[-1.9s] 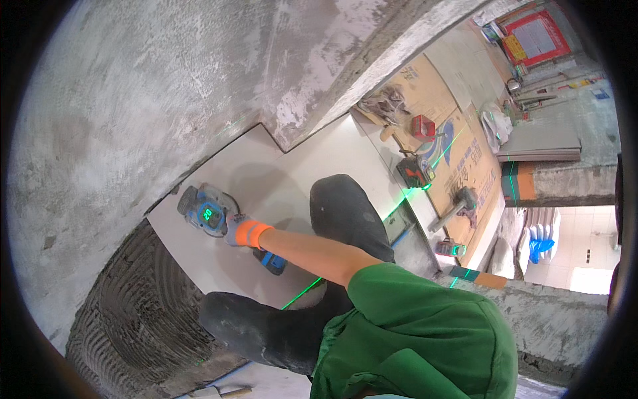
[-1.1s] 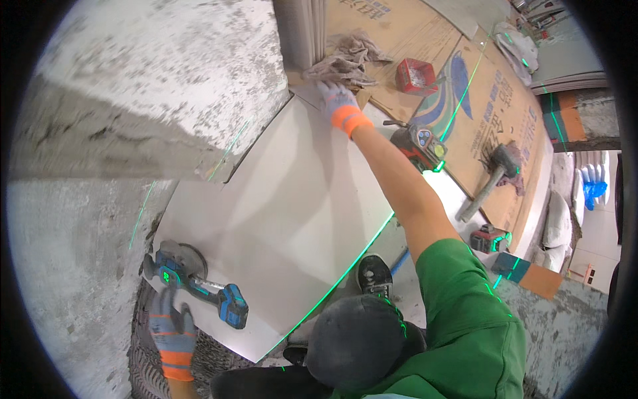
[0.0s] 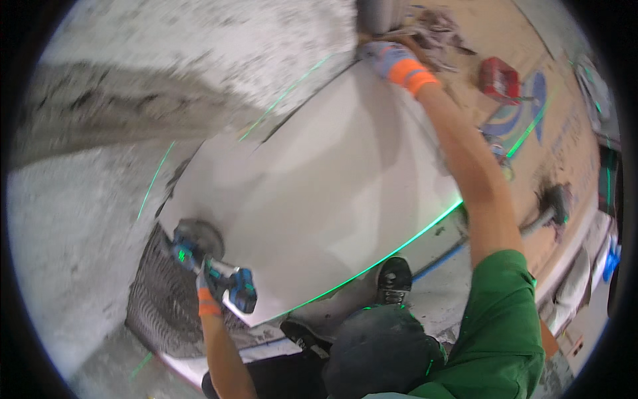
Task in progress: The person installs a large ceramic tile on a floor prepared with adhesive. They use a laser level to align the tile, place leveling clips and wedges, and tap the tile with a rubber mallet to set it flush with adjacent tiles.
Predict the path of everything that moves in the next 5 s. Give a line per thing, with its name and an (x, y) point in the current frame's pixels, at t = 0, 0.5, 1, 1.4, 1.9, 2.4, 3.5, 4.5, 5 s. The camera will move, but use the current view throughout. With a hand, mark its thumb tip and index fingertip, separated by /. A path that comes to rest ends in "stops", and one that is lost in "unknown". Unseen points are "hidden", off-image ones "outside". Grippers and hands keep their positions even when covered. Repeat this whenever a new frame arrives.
blue cordless tile vibrator: (199, 256) (204, 234) (202, 235) (203, 233) (201, 233) (197, 233) (227, 235) (230, 242) (228, 242)
left hand: (207, 259)/(212, 265) (215, 250)/(213, 242) (211, 248)/(210, 247) (214, 252)/(210, 242) (213, 249)/(205, 240) (208, 249)/(202, 240) (228, 267)/(228, 244) (229, 268)/(226, 251) (227, 266)/(222, 251)
right hand: (368, 59)/(368, 53) (371, 56)/(369, 48) (372, 60)/(362, 51) (369, 64)/(364, 51) (384, 72)/(383, 56) (361, 115)/(381, 91) (458, 206)/(464, 194) (467, 207)/(471, 199) (467, 208)/(469, 201)

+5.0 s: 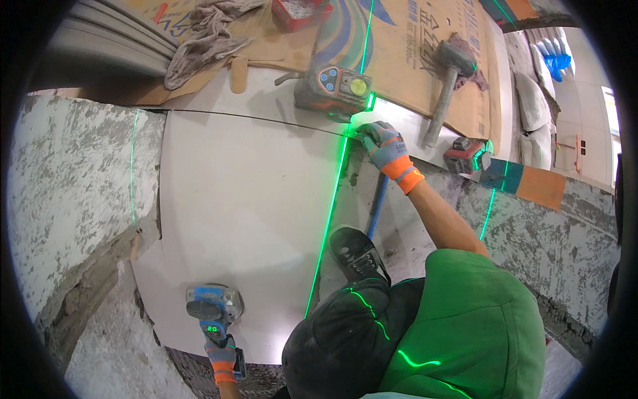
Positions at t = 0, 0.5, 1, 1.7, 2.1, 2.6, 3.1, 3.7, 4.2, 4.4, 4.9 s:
left hand: (230, 338)/(218, 330) (229, 338)/(217, 328) (230, 339)/(216, 327) (226, 340)/(214, 328) (226, 340)/(208, 329) (227, 340)/(205, 326) (227, 338)/(210, 328) stops
right hand: (363, 138)/(361, 131) (358, 135)/(356, 130) (373, 125)/(376, 118) (352, 139)/(357, 143) (352, 140)/(354, 144) (350, 135)/(349, 130) (369, 118)/(376, 125) (363, 123)/(369, 125) (355, 138)/(358, 147) (352, 140)/(358, 149) (350, 140)/(355, 145)

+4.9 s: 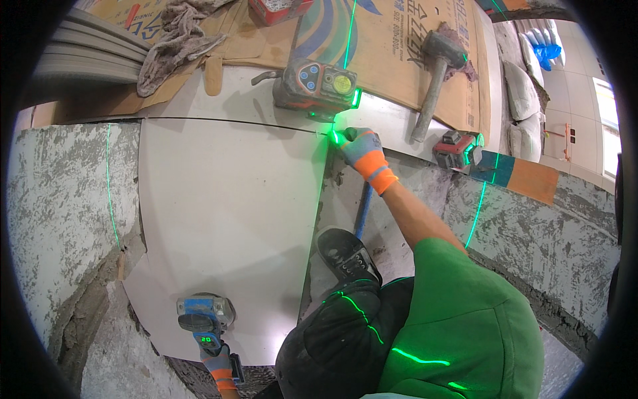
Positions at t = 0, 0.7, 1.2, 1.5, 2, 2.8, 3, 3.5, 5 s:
blue cordless tile vibrator: (206, 326) (205, 326) (206, 326) (206, 326) (210, 323) (206, 300) (196, 271) (177, 243) (163, 233)
left hand: (225, 345)/(207, 335) (224, 345)/(208, 335) (224, 344)/(211, 334) (224, 344)/(209, 334) (226, 343)/(214, 333) (222, 328)/(209, 316) (213, 303)/(199, 292) (196, 274)/(187, 267) (181, 254)/(172, 252)
right hand: (334, 137)/(340, 141) (322, 160)/(325, 162) (337, 137)/(342, 137) (335, 134)/(339, 132) (323, 148)/(328, 133) (270, 243)/(270, 235) (247, 266)/(254, 258) (304, 273)/(315, 271) (305, 271)/(308, 273)

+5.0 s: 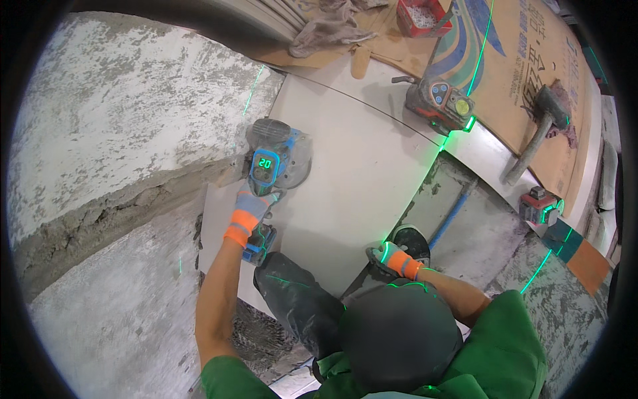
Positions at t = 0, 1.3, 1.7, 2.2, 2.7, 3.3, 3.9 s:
blue cordless tile vibrator: (269, 170) (266, 173) (265, 174) (271, 180) (281, 189) (269, 188) (276, 192)
left hand: (277, 192)/(269, 188) (250, 181)/(263, 191) (247, 180)/(262, 193) (254, 186)/(268, 198) (258, 197)/(268, 199) (263, 206)/(261, 197) (283, 222)/(272, 208)
right hand: (371, 256)/(373, 260) (370, 251)/(371, 253) (368, 251)/(370, 253) (367, 253)/(372, 254) (369, 251)/(368, 252) (425, 181)/(429, 186) (427, 156)/(435, 158)

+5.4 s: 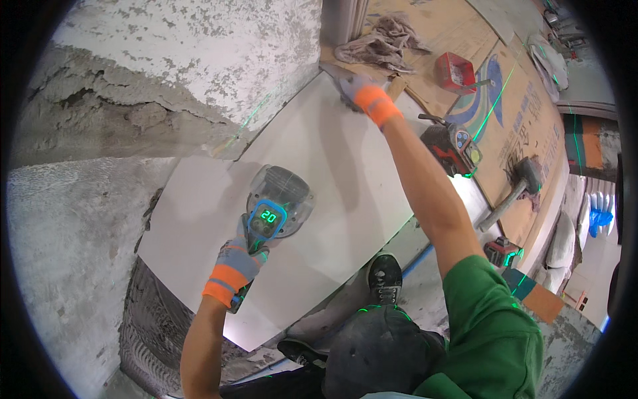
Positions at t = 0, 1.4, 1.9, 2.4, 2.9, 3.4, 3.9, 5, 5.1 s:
blue cordless tile vibrator: (269, 217) (319, 348) stops
left hand: (264, 251)/(245, 217) (360, 283)/(390, 264) (392, 273)/(420, 247) (421, 283)/(444, 275) (405, 300)/(423, 292) (398, 299)/(413, 291) (398, 301)/(411, 291) (395, 287)/(405, 279) (395, 292)/(404, 281)
right hand: (337, 81)/(346, 94) (421, 367)/(424, 360) outside outside outside outside outside outside outside

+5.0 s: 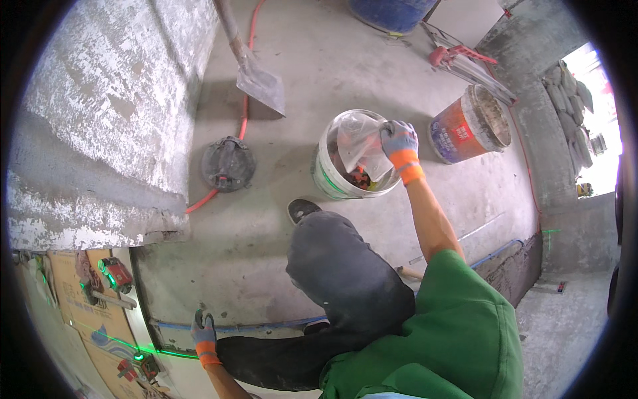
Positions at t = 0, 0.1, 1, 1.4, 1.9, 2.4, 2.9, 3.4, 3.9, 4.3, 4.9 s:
translucent plastic bag: (361, 144) (365, 139) (366, 131) (372, 137) (381, 140) (370, 119) (392, 122) (370, 120) (229, 185) (202, 176) hidden
left hand: (206, 317)/(198, 309) (208, 314)/(199, 308) (207, 315)/(200, 308) (209, 315)/(200, 307) (210, 314)/(201, 306) (217, 262)/(191, 238) (226, 251)/(203, 227) (250, 251)/(187, 219) (221, 202)/(218, 189) (178, 214)/(186, 192) (172, 222)/(177, 192)
right hand: (382, 132)/(383, 128) (387, 138)/(388, 134) (396, 123)/(397, 124) (402, 122)/(403, 125) (407, 110)/(405, 117) (404, 99)/(404, 105) (426, 96)/(420, 101) (419, 102)/(411, 105) (201, 208)/(160, 192) (175, 165)/(166, 157) (167, 209)/(135, 196)

